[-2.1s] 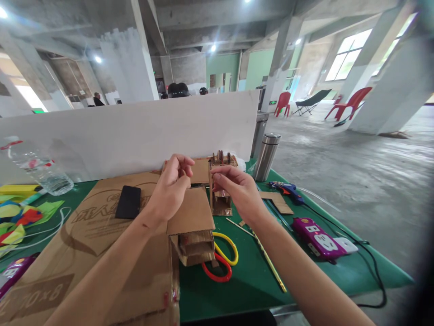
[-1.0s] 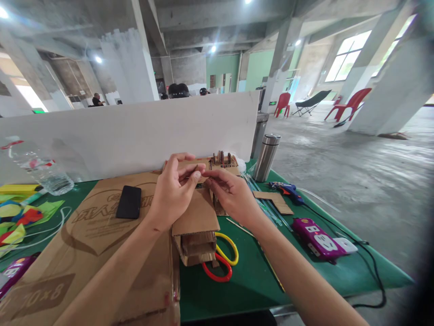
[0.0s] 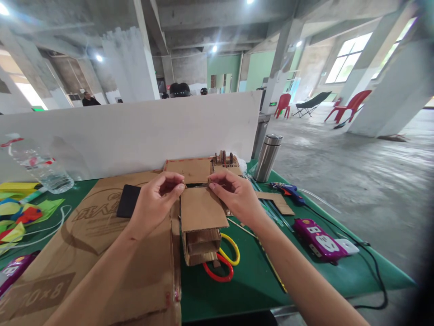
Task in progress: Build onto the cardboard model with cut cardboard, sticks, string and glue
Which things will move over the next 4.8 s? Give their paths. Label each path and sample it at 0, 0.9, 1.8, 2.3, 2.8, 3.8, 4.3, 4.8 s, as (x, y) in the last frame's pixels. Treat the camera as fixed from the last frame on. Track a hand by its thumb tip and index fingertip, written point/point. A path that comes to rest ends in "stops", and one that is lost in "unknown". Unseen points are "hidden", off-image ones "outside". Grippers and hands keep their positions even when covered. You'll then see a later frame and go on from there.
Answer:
left hand: (186, 184)/(183, 181) (182, 185)/(180, 176) (187, 186)/(186, 183) (184, 188)/(185, 185) (183, 190)/(183, 190) (185, 190)/(182, 195) stops
right hand: (210, 184)/(207, 182) (210, 184)/(206, 181) (210, 184)/(207, 182) (210, 186)/(205, 184) (207, 186)/(205, 188) (206, 188)/(207, 191) stops

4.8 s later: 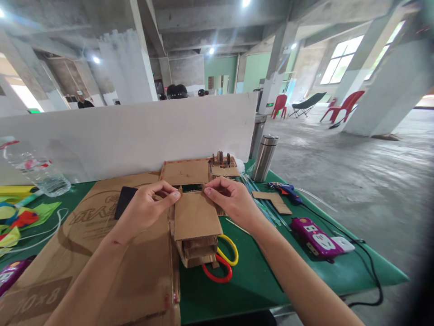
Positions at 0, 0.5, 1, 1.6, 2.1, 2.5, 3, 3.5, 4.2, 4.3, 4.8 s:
open cardboard box frame with sticks and inner box: (197, 227) (197, 227) (197, 227) (186, 223) (163, 228) (154, 240) stops
cardboard tower model with pulley wheels: (222, 170) (222, 170) (222, 170) (222, 170) (222, 170) (222, 170) (222, 170) (222, 170) (222, 170) (222, 170) (224, 180)
small cardboard strip: hidden hidden hidden hidden hidden hidden (204, 233) (218, 208) (244, 175) (245, 173) (254, 148)
left hand: (183, 192)/(179, 198) (182, 193)/(178, 199) (182, 193)/(179, 198) (165, 190)/(160, 193) (138, 188)/(135, 190) (151, 206)/(150, 209) (156, 214)/(154, 217) (165, 210)/(166, 208) (195, 200)/(193, 198) (198, 191)/(198, 184) (219, 164)/(220, 154)
right hand: (204, 189)/(205, 193) (204, 189)/(205, 193) (204, 189)/(205, 193) (214, 194)/(214, 194) (211, 220)/(209, 222) (205, 230)/(209, 225) (201, 233)/(204, 225) (220, 202)/(225, 203) (250, 176)/(258, 177) (251, 172)/(258, 174) (259, 139)/(261, 138)

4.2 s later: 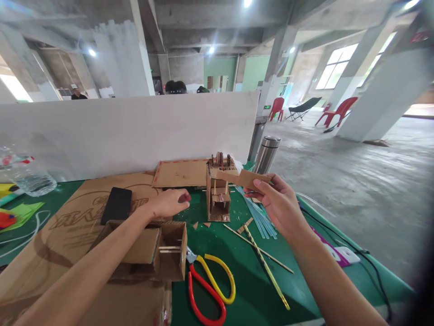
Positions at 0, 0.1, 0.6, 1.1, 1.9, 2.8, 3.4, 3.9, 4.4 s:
small cardboard strip: (247, 179) (247, 177) (258, 150) (237, 147) (230, 151) (217, 171) (194, 205) (191, 202) (198, 200)
left hand: (191, 204)/(189, 202) (194, 195)/(195, 187) (218, 165)/(220, 155) (222, 165)/(226, 159) (229, 164)/(227, 161) (221, 196)/(217, 199) (201, 222)/(198, 230) (198, 221)/(197, 226) (195, 220)/(199, 220)
right hand: (254, 180)/(261, 181) (255, 177)/(262, 178) (264, 140)/(266, 139) (239, 133)/(240, 127) (230, 139)/(228, 129) (217, 157)/(218, 146) (229, 221)/(225, 228) (214, 277)/(215, 260) (222, 286)/(216, 270)

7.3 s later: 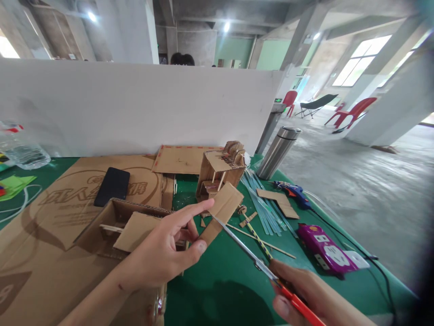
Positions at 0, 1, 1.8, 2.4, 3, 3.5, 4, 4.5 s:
small cardboard strip: (218, 216) (208, 230) (210, 226) (220, 150) (219, 147) (224, 149) (219, 151) (210, 196)
scissors with red and yellow handles: (273, 275) (278, 273) (237, 257) (241, 258) stops
left hand: (205, 241)/(211, 202) (204, 237)/(200, 190) (206, 234)/(218, 206) (219, 153)/(221, 140) (217, 152)/(219, 135) (222, 155)/(226, 139) (218, 160)/(220, 141) (206, 204)/(213, 183)
right hand: (266, 301)/(272, 301) (260, 284)/(282, 289) (237, 251)/(238, 250) (228, 174)/(230, 164) (234, 173)/(232, 164) (233, 173)/(233, 163) (235, 171)/(233, 162) (235, 175)/(237, 160)

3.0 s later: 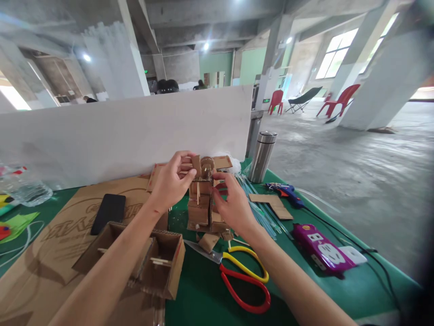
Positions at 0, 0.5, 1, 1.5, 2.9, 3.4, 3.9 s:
cardboard tower model with pulley wheels: (205, 197) (206, 196) (206, 196) (198, 191) (193, 194) stops
small cardboard strip: (196, 167) (201, 167) (196, 170) (191, 214) (188, 228) (193, 238) (196, 240)
scissors with red and yellow handles: (235, 271) (235, 271) (235, 271) (235, 271) hidden hidden (270, 280)
left hand: (195, 171)/(195, 156) (201, 173)/(202, 159) (196, 179)/(195, 162) (189, 222)/(193, 201) (188, 243)/(196, 215) (189, 255)/(202, 224) (191, 257)/(205, 223)

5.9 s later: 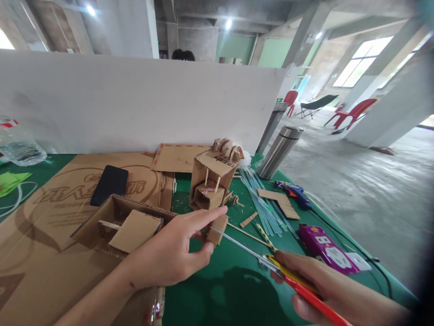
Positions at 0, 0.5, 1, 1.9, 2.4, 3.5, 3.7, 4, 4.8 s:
open cardboard box frame with sticks and inner box: (130, 233) (130, 233) (130, 233) (130, 233) (130, 233) (179, 235) (190, 222) (197, 225) (191, 224)
small cardboard strip: (216, 228) (217, 228) (217, 230) (203, 208) (100, 216) (160, 179) (184, 176) (202, 186) (129, 197)
scissors with red and yellow handles: hidden (279, 272) (282, 275) (240, 260) (254, 267) stops
left hand: (212, 243)/(228, 207) (212, 243)/(228, 207) (210, 245)/(229, 209) (203, 220)/(212, 194) (104, 221)/(111, 202) (168, 182)/(176, 172) (191, 182)/(198, 173) (205, 193)/(218, 186) (136, 189)/(136, 194)

